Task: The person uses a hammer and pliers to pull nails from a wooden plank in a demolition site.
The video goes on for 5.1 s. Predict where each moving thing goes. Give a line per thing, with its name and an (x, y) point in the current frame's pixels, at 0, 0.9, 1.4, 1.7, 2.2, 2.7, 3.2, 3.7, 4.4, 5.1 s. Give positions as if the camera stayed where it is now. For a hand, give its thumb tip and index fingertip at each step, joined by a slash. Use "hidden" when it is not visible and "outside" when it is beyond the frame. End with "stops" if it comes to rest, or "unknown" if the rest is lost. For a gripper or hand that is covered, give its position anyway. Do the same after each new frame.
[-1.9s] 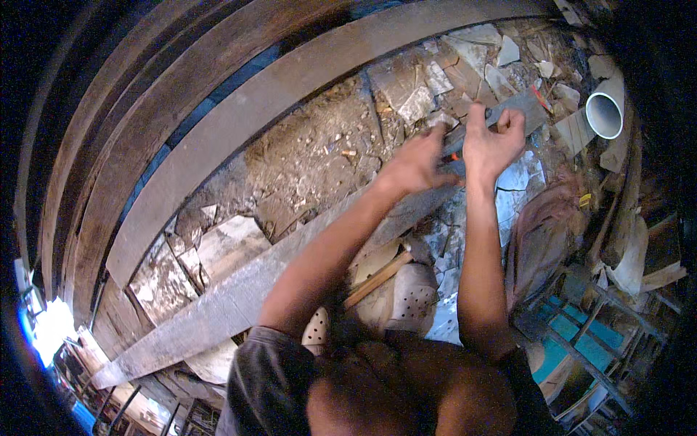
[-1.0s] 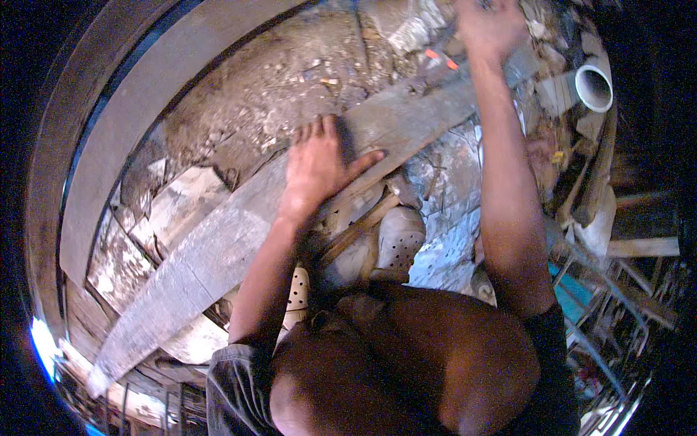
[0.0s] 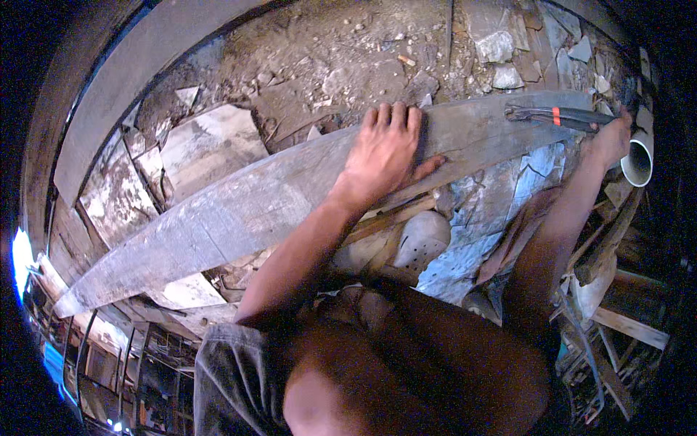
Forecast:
black-handled pincer pliers with orange bands: (556, 116) (553, 125) (539, 132) (534, 128) (540, 132) (548, 132) (562, 131) (537, 149) (564, 97) (571, 107)
long grey wooden plank: (300, 185) (289, 209) stops
left hand: (440, 159)/(409, 118) (541, 139)/(548, 109) (537, 103)/(532, 87) (538, 114)/(535, 99) (534, 117)/(529, 104) (528, 136)/(520, 107) (543, 151)/(555, 92) (541, 123)/(535, 77) (546, 104)/(558, 54) (549, 100)/(560, 71)
right hand: (625, 109)/(615, 105) (624, 136)/(608, 118) (625, 132)/(606, 112) (623, 129)/(603, 110) (649, 145)/(610, 87) (636, 118)/(611, 116) (613, 119)/(590, 123) (586, 134)/(568, 132) (606, 63)/(590, 66) (619, 87)/(605, 92)

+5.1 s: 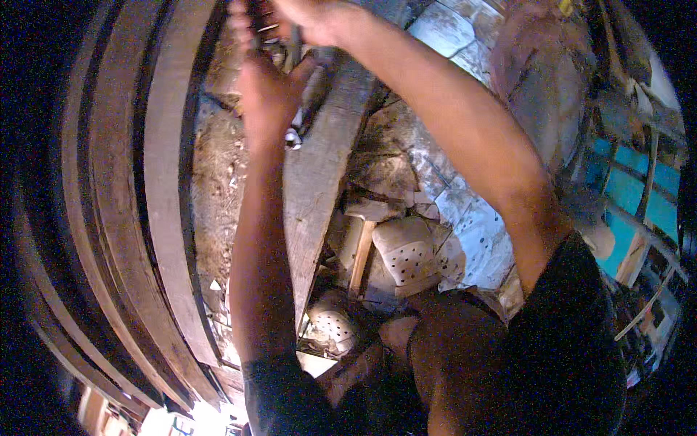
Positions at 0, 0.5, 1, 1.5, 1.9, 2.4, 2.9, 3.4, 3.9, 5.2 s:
black-handled pincer pliers with orange bands: (292, 52) (264, 129) (235, 134) (250, 124) (253, 123) (247, 133) (278, 96) (307, 68) (380, 78) (376, 49)
left hand: (300, 65)/(260, 48) (309, 108)/(235, 88) (287, 116)/(227, 108) (312, 107)/(248, 74) (310, 98)/(243, 69) (304, 101)/(271, 92) (298, 68)/(227, 51) (335, 60)/(271, 16) (339, 105)/(303, 69) (261, 188)/(246, 179)
right hand: outside/(230, 31) (176, 146)/(144, 120) (217, 107)/(180, 109) (224, 97)/(178, 85) (217, 100)/(180, 101) (190, 117)/(207, 121) (204, 40)/(206, 67) outside/(273, 1) outside outside

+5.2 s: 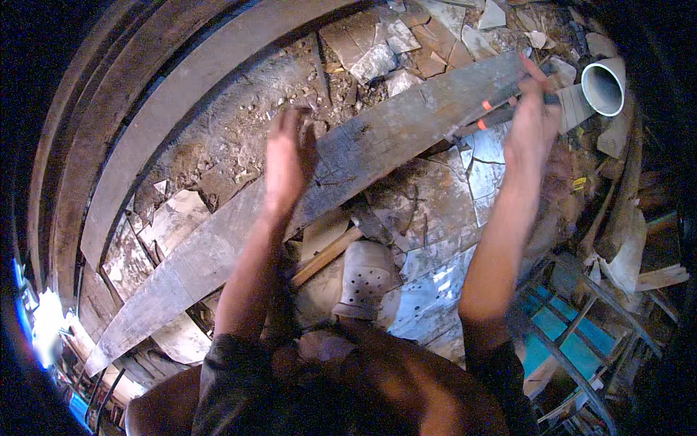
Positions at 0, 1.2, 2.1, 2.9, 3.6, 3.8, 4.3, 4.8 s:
black-handled pincer pliers with orange bands: (485, 116) (444, 69) (489, 69) (466, 83) (439, 143) (438, 137) (455, 134) (448, 154)
left hand: (308, 133)/(305, 115) (434, 75)/(424, 61) (470, 107)/(469, 85) (469, 95)/(467, 72) (450, 172)/(454, 163) (446, 175)/(451, 163) (468, 166)/(473, 153) (404, 138)/(374, 101)
right hand: (525, 73)/(518, 64) (492, 22)/(482, 26) (480, 54)/(502, 58) (516, 37)/(491, 43) (431, 205)/(464, 180) (428, 201)/(457, 184) (464, 193)/(485, 160) (442, 194)/(465, 173)

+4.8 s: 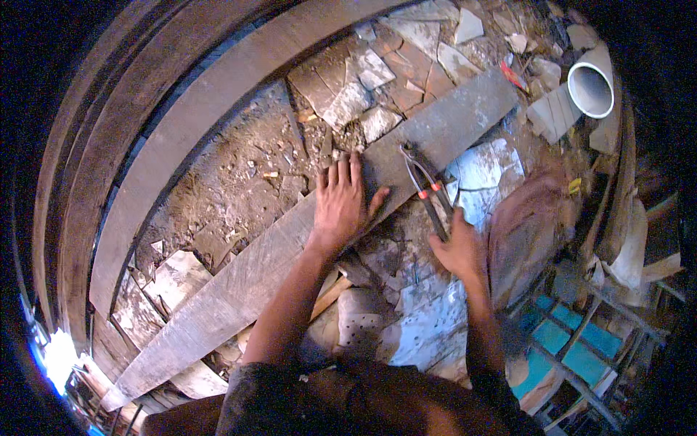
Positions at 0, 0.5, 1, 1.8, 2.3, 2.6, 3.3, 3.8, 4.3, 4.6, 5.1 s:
black-handled pincer pliers with orange bands: (430, 191) (416, 195) (444, 180) (445, 160) (468, 126) (457, 121) (464, 131) (438, 171) (441, 189) (454, 174) (448, 150)
long grey wooden plank: (289, 242) (283, 248) (285, 255) (285, 255) (285, 255) (285, 255) (285, 255) (300, 251) (290, 253) (283, 258) (283, 258)
left hand: (380, 188)/(347, 153) (375, 186)/(345, 155) (435, 224)/(436, 196) (453, 207)/(450, 189) (459, 144)/(445, 129) (453, 136)/(443, 114) (465, 145)/(464, 125) (473, 204)/(476, 191) (473, 228)/(481, 215) (463, 185)/(465, 164) (474, 168)/(476, 157)
right hand: (427, 232)/(449, 207) (417, 237)/(435, 223) (461, 199)/(454, 195) (505, 149)/(489, 161) (485, 102)/(473, 111) (473, 90)/(463, 102) (518, 83)/(471, 128) (510, 201)/(506, 227) (502, 256)/(484, 264) (459, 210)/(474, 182) (473, 197)/(494, 170)

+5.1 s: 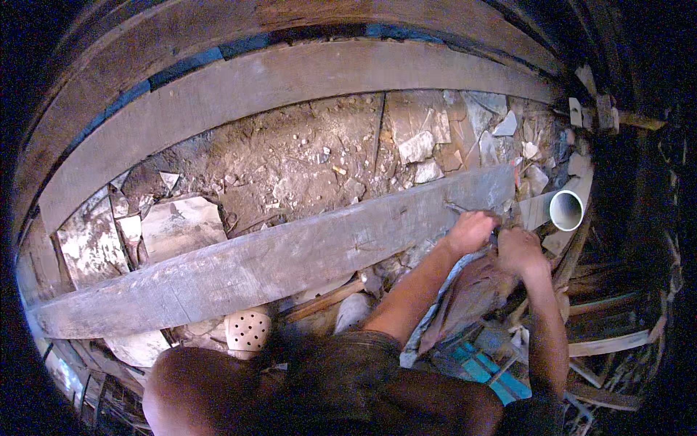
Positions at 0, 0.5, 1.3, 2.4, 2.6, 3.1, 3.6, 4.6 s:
black-handled pincer pliers with orange bands: (479, 218) (477, 227) (464, 258) (471, 244) (467, 236) (473, 225) (473, 216) (479, 210)
long grey wooden plank: (305, 253) (311, 251) (309, 250) (295, 231) (289, 230) (296, 246) (302, 244) (303, 248)
left hand: (486, 236)/(490, 229) (437, 208)/(429, 185) (425, 222)/(415, 196) (421, 208)/(400, 189) (416, 201)/(394, 193) (398, 216)/(393, 187) (409, 216)/(398, 191) (410, 218)/(401, 191)
right hand: (491, 256)/(505, 244) (495, 253)/(508, 249) (461, 283)/(473, 277) (476, 270)/(487, 245) (477, 263)/(475, 239) (493, 245)/(484, 225) (493, 239)/(488, 228) (500, 227)/(507, 201)

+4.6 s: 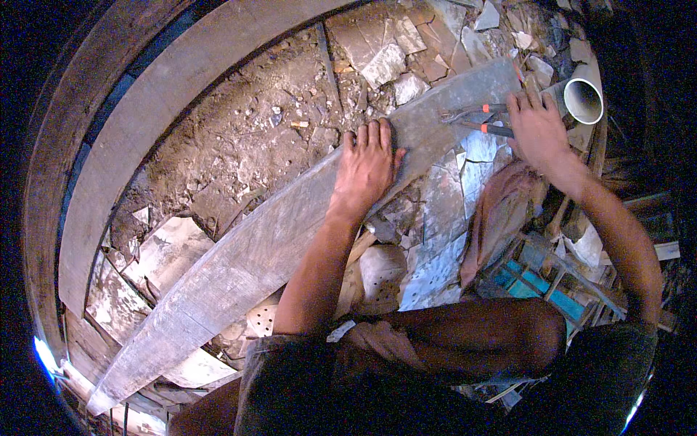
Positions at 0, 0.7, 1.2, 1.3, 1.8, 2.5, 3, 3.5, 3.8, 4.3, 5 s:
black-handled pincer pliers with orange bands: (485, 118) (485, 112) (471, 102) (481, 100) (490, 108) stops
right hand: (516, 133)/(516, 101) (523, 117)/(511, 96) (516, 122)/(503, 102) (519, 122)/(511, 99) (527, 132)/(525, 115) (528, 139)/(519, 121) (526, 133)/(527, 119) (524, 124)/(520, 112) (525, 119)/(515, 107) (525, 120)/(516, 111) (527, 125)/(520, 114)

